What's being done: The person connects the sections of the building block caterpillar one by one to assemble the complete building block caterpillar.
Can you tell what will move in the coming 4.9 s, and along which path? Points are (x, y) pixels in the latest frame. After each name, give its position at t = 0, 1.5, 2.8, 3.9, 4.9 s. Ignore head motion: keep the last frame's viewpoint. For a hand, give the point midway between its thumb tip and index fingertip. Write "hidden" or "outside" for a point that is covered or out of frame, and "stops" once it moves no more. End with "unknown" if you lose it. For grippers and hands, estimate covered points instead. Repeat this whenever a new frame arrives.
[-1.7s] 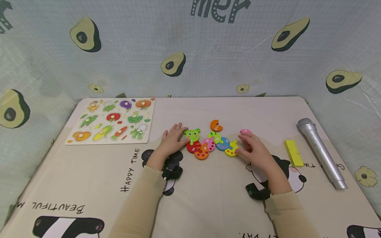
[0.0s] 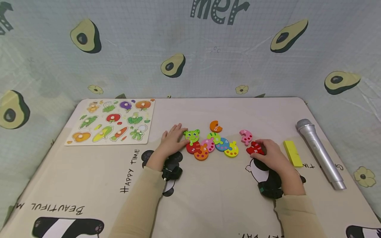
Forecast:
red caterpillar block: (255, 148) (236, 141) stops
right hand: (251, 148) (234, 142) (236, 140) (244, 132) (238, 133)

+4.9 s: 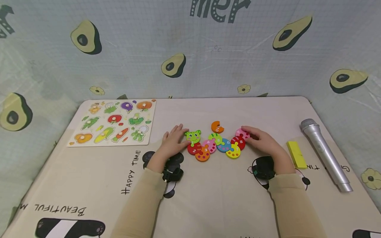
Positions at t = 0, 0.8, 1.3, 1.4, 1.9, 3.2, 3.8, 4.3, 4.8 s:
orange caterpillar tail block: (217, 127) (217, 127) (216, 127) (216, 127) (222, 124) (240, 144) stops
right hand: (240, 134) (229, 128) (213, 126) (213, 127) (218, 124) (230, 142) (233, 142) stops

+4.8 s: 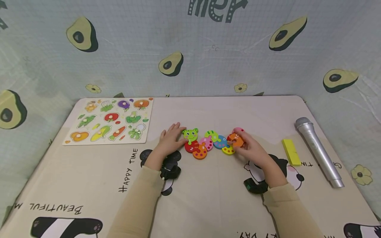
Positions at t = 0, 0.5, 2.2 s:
orange caterpillar tail block: (236, 140) (248, 139) (248, 139)
right hand: (231, 138) (240, 139) (244, 139)

